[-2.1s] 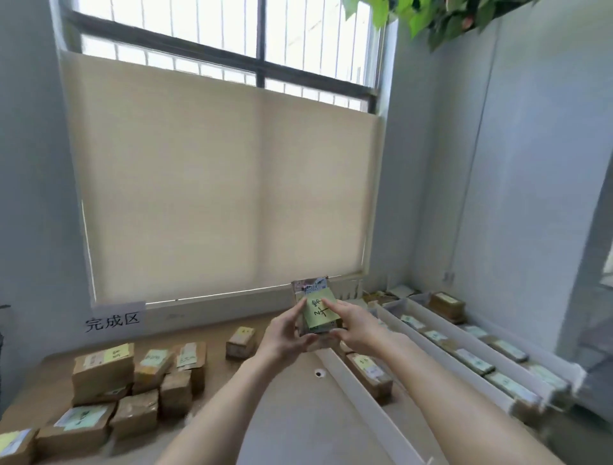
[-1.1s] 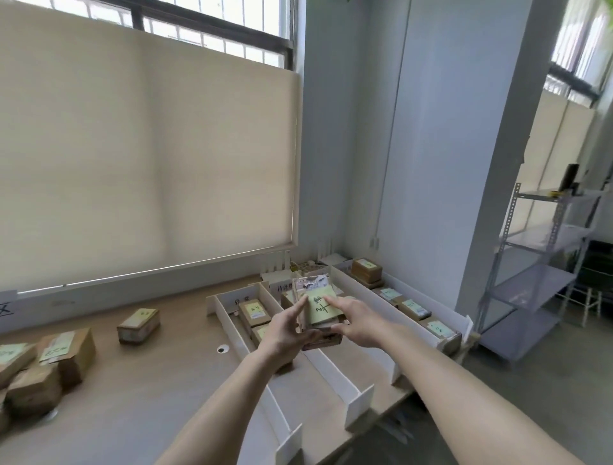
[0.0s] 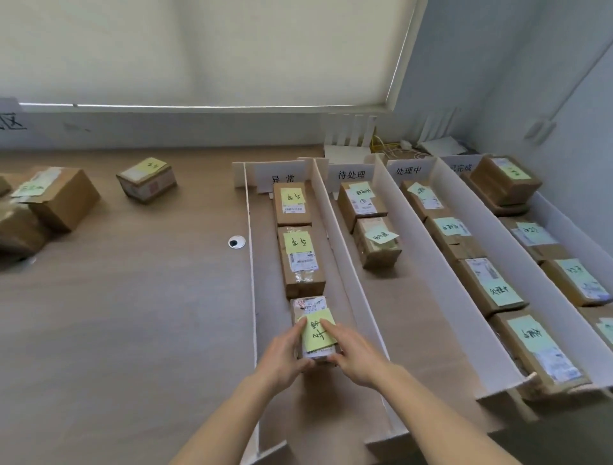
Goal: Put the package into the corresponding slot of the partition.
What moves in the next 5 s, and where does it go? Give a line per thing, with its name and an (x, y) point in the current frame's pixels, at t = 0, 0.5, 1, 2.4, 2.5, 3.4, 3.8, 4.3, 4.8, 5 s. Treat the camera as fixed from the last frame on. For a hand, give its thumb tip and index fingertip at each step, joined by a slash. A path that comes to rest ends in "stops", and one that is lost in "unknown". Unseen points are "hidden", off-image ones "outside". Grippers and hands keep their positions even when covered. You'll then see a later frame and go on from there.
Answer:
small parcel with tilted yellow note: (315, 329) (312, 311) (312, 310) hidden hidden hidden hidden hidden hidden hidden
left hand: (313, 360)/(303, 315) (311, 339)/(303, 302) (312, 335)/(299, 296) unknown
right hand: (329, 354)/(323, 317) (326, 332)/(319, 301) (326, 331)/(319, 298) outside outside outside (64, 160)/(81, 141) (124, 192)/(139, 173) (146, 190)/(152, 172) (146, 190)/(154, 174)

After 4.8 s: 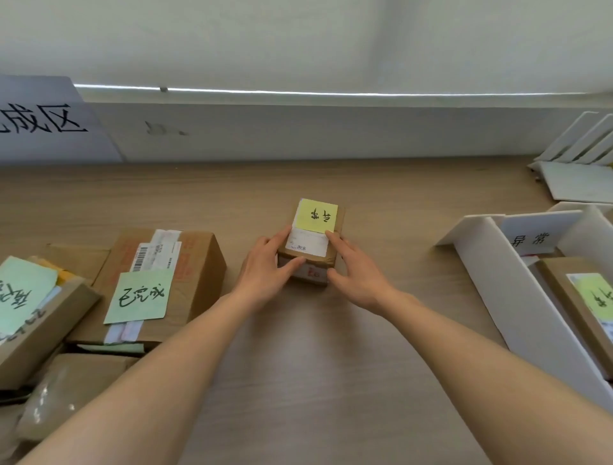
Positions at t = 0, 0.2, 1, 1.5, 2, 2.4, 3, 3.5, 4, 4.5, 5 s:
small box with yellow note and red print: (312, 239) (317, 240) (448, 159) hidden hidden hidden hidden hidden outside outside hidden
left hand: (302, 258)/(287, 223) (316, 261)/(298, 226) (525, 279)/(400, 89) unknown
right hand: (328, 269)/(329, 229) (326, 268)/(331, 232) (542, 279)/(524, 113) unknown

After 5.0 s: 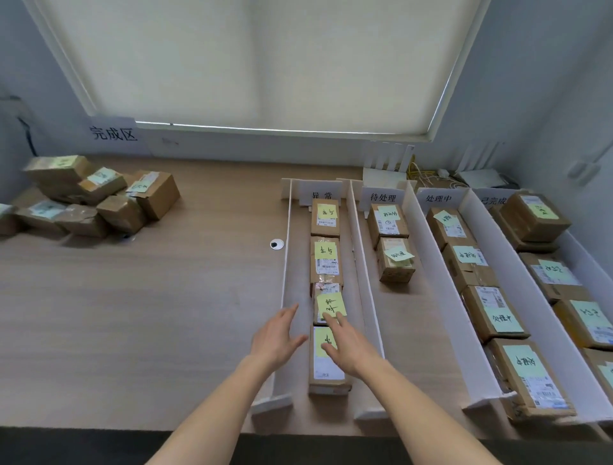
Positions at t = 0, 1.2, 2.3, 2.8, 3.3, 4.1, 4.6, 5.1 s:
narrow taped box with yellow note: (7, 220) (7, 220) (7, 220) (7, 220) (3, 221) (2, 227) outside outside
left hand: (307, 331)/(295, 298) outside outside outside outside outside outside outside
right hand: (324, 342)/(325, 311) outside outside outside outside outside outside outside

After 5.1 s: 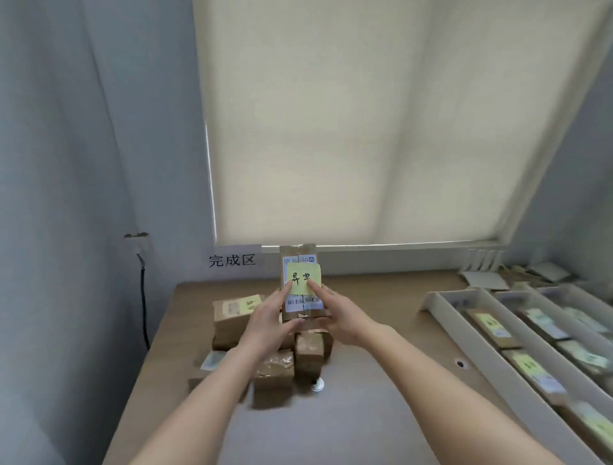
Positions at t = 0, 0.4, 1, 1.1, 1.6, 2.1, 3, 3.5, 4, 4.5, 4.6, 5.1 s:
narrow taped box with yellow note: (303, 284) outside outside outside outside outside (521, 331) (517, 329) (519, 326) (519, 326) (519, 326) hidden
left hand: (302, 322)/(290, 280) outside outside outside outside outside (551, 350)/(527, 329) (545, 347)/(520, 325) (545, 327)/(519, 305) (600, 446)/(534, 402) outside/(537, 444) outside/(406, 462)
right hand: (320, 322)/(310, 279) outside outside outside outside outside (555, 348)/(537, 325) (550, 344)/(533, 321) (565, 329)/(544, 302) (600, 409)/(550, 354) (605, 433)/(550, 370) (482, 420)/(439, 360)

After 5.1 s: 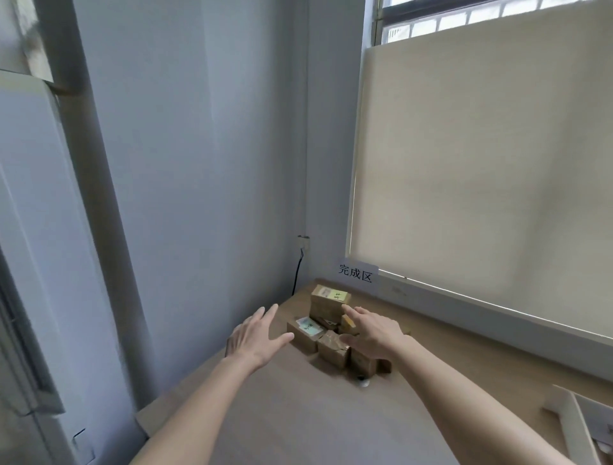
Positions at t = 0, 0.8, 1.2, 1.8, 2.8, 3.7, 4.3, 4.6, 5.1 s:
larger cardboard box with yellow note and white label: (329, 302) (329, 302) (329, 302) (331, 303) (332, 305) (324, 396) (326, 422) (328, 424) (325, 434)
left hand: (293, 330)/(275, 299) (301, 274)/(293, 257) (293, 274)/(290, 261) (308, 288)/(307, 277) (314, 289)/(313, 278) (302, 378)/(301, 360) (300, 394)/(298, 374) (303, 403)/(305, 381) (315, 430)/(312, 396)
right hand: (340, 334)/(342, 302) (328, 285)/(334, 265) (320, 285)/(328, 269) (324, 295)/(334, 285) (326, 292)/(336, 283) (323, 388)/(335, 373) (330, 407)/(336, 395) (335, 411)/(337, 395) (328, 436)/(333, 410)

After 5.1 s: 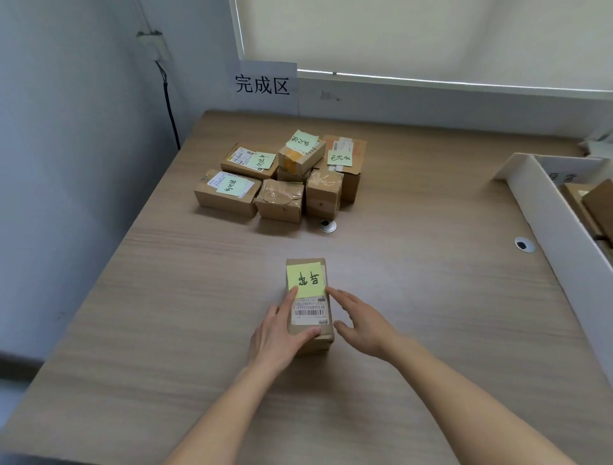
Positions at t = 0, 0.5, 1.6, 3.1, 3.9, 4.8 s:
larger cardboard box with yellow note and white label: (309, 302) (316, 310) hidden outside outside outside
left hand: (319, 326)/(293, 284) (320, 354)/(309, 308) unknown
right hand: (335, 322)/(328, 285) (337, 346)/(329, 302) unknown

